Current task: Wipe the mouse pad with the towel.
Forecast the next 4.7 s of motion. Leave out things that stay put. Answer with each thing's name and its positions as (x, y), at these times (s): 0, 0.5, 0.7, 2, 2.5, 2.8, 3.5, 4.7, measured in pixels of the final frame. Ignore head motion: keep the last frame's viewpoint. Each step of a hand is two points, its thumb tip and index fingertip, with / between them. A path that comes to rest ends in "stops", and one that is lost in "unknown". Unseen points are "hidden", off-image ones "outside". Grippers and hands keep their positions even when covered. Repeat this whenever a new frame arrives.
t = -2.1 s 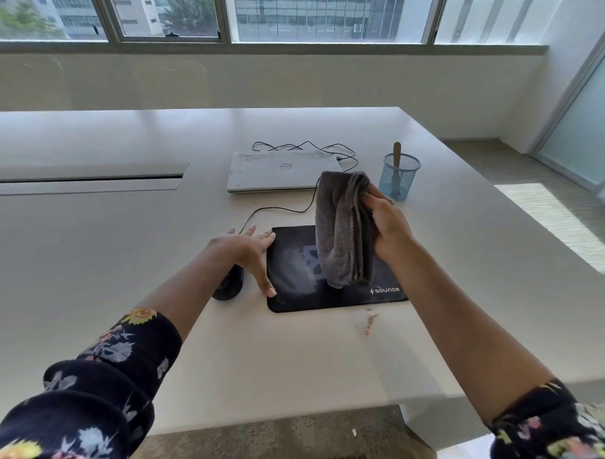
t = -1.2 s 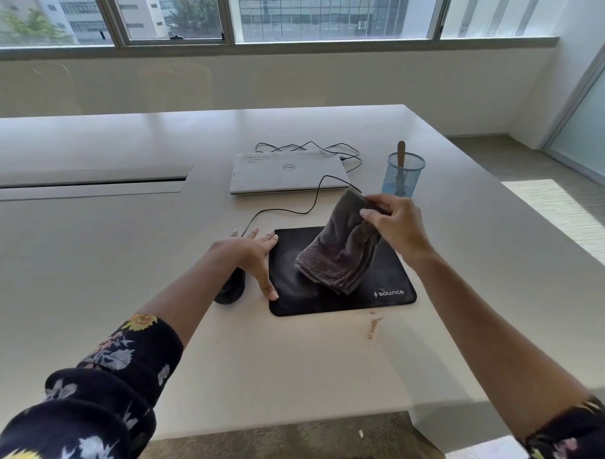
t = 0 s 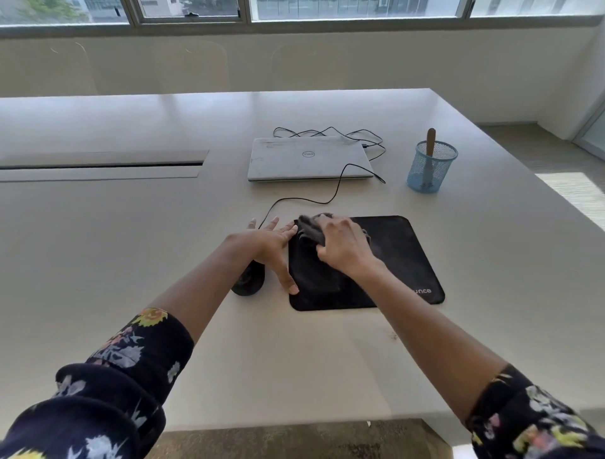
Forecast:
gray towel: (317, 230) (335, 279) (336, 273) (312, 215) (309, 221) (346, 215) (369, 219) (307, 280)
left hand: (294, 294)/(293, 225) (295, 293)/(294, 223) (295, 293)/(294, 224) (295, 293)/(283, 212) (297, 292)/(282, 209) (296, 294)/(285, 210) (297, 292)/(295, 219) (289, 270)/(294, 221)
right hand: (321, 243)/(319, 224) (324, 300)/(318, 286) (310, 285)/(315, 259) (301, 230)/(297, 212) (297, 235)/(298, 213) (335, 223)/(340, 208) (363, 229)/(370, 218) (292, 297)/(291, 280)

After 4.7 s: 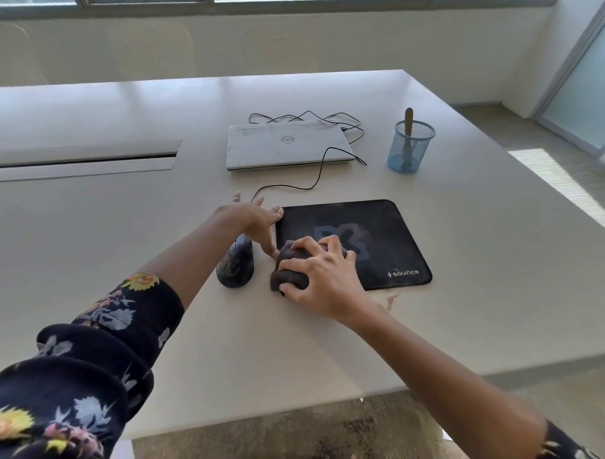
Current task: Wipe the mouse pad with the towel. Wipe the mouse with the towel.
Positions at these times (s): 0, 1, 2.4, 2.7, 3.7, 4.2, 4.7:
gray towel: (298, 267) (366, 238) (332, 233) (349, 161) (293, 234) (287, 226) (272, 228)
left hand: (278, 258)/(279, 208) (330, 279)/(322, 226) (245, 265)/(217, 214) (222, 283)/(205, 217) (232, 291)/(215, 230) (233, 285)/(220, 231) (234, 282)/(205, 223)
right hand: (284, 285)/(281, 268) (351, 258)/(348, 235) (319, 196)/(316, 193) (367, 118)/(373, 112) (238, 228)/(243, 216) (217, 227)/(220, 218) (222, 239)/(219, 236)

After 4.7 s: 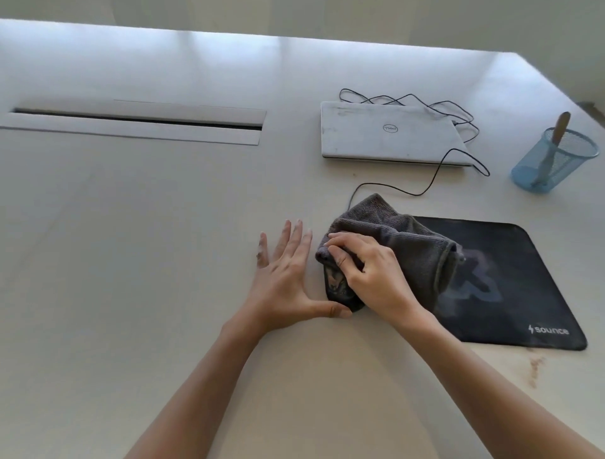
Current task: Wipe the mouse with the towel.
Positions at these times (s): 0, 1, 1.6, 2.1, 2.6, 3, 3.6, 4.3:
gray towel: (397, 248) (396, 256) (407, 263) (424, 262) (426, 294) (426, 297) (409, 286) (402, 297)
left hand: (352, 310)/(309, 224) (350, 311)/(318, 229) (350, 316)/(328, 237) (347, 308)/(324, 235) (345, 320)/(320, 239) (346, 315)/(328, 240) (339, 313)/(322, 238) (346, 321)/(326, 238)
right hand: (333, 249)/(326, 243) (347, 290)/(334, 279) (365, 298)/(356, 289) (415, 291)/(414, 300) (344, 246)/(363, 259) (347, 246)/(338, 239) (339, 301)/(321, 292) (372, 298)/(377, 253)

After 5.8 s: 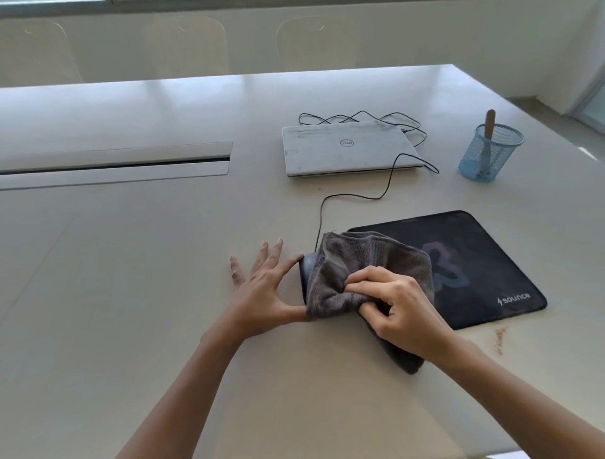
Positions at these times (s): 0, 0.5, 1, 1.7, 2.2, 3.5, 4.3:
gray towel: (373, 279) (410, 229) (349, 278) (372, 270) (367, 259) (376, 267) (373, 246)
black wired mouse: (310, 276) (321, 283) stops
right hand: (362, 300)/(341, 290) (412, 216)/(400, 212) (413, 290)/(375, 296) (355, 272)/(335, 260) (335, 261)/(316, 249) (370, 241)/(345, 241) (346, 270)/(326, 256)

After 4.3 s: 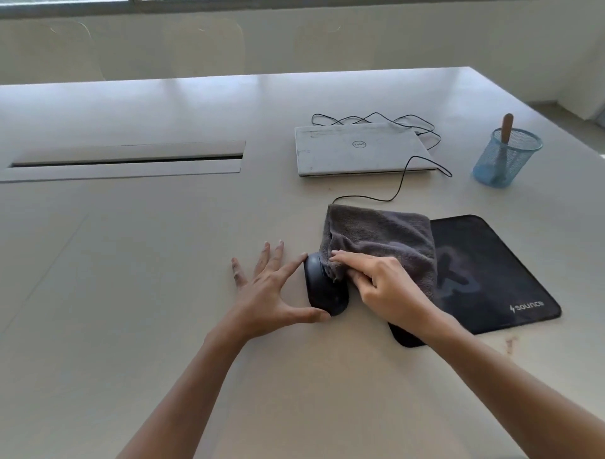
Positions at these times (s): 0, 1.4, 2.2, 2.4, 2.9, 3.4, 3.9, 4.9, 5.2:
gray towel: (383, 248) (371, 278) (369, 274) (369, 274) (383, 279) (392, 258) (367, 245) (435, 210) (450, 206)
black wired mouse: (326, 284) (313, 287) (314, 282) (315, 282) (325, 285) (325, 282) (327, 285) (325, 280) (309, 263)
left hand: (328, 316)/(308, 250) (311, 281)/(318, 270) (313, 283)/(317, 266) (313, 283)/(318, 266) (314, 283)/(318, 262) (314, 285)/(314, 255) (331, 316)/(317, 266) (338, 311)/(315, 239) (317, 290)/(303, 226)
right hand: (355, 271)/(334, 257) (312, 305)/(321, 301) (317, 302)/(330, 268) (322, 306)/(331, 271) (341, 274)/(343, 266) (370, 214)/(366, 201) (332, 255)/(310, 250) (446, 164)/(436, 143) (466, 158)/(457, 137)

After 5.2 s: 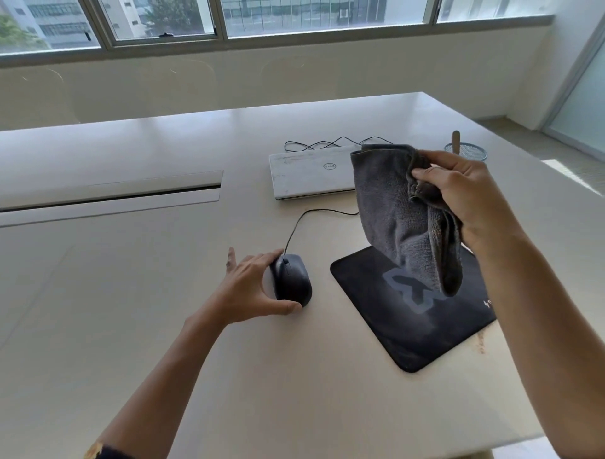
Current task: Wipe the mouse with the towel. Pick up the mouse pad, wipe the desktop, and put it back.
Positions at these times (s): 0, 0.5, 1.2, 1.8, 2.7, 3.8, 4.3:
gray towel: (408, 214) (413, 219) (412, 212) (549, 227) outside (601, 223) (514, 260)
black mouse pad: (423, 291) (423, 291) (423, 291) (423, 291) (444, 288) (401, 149) (394, 146)
black wired mouse: (291, 280) (267, 253) (261, 254) stops
left hand: (299, 304)/(282, 245) (271, 275)/(262, 229) (273, 269)/(270, 216) (430, 326)/(411, 293) (435, 344)/(436, 336) (377, 107)/(369, 106) (374, 101)/(371, 97)
right hand: (416, 171)/(405, 154) (424, 176)/(414, 159) (431, 170)/(424, 164) outside outside (588, 224)/(567, 212) (461, 244)/(482, 230)

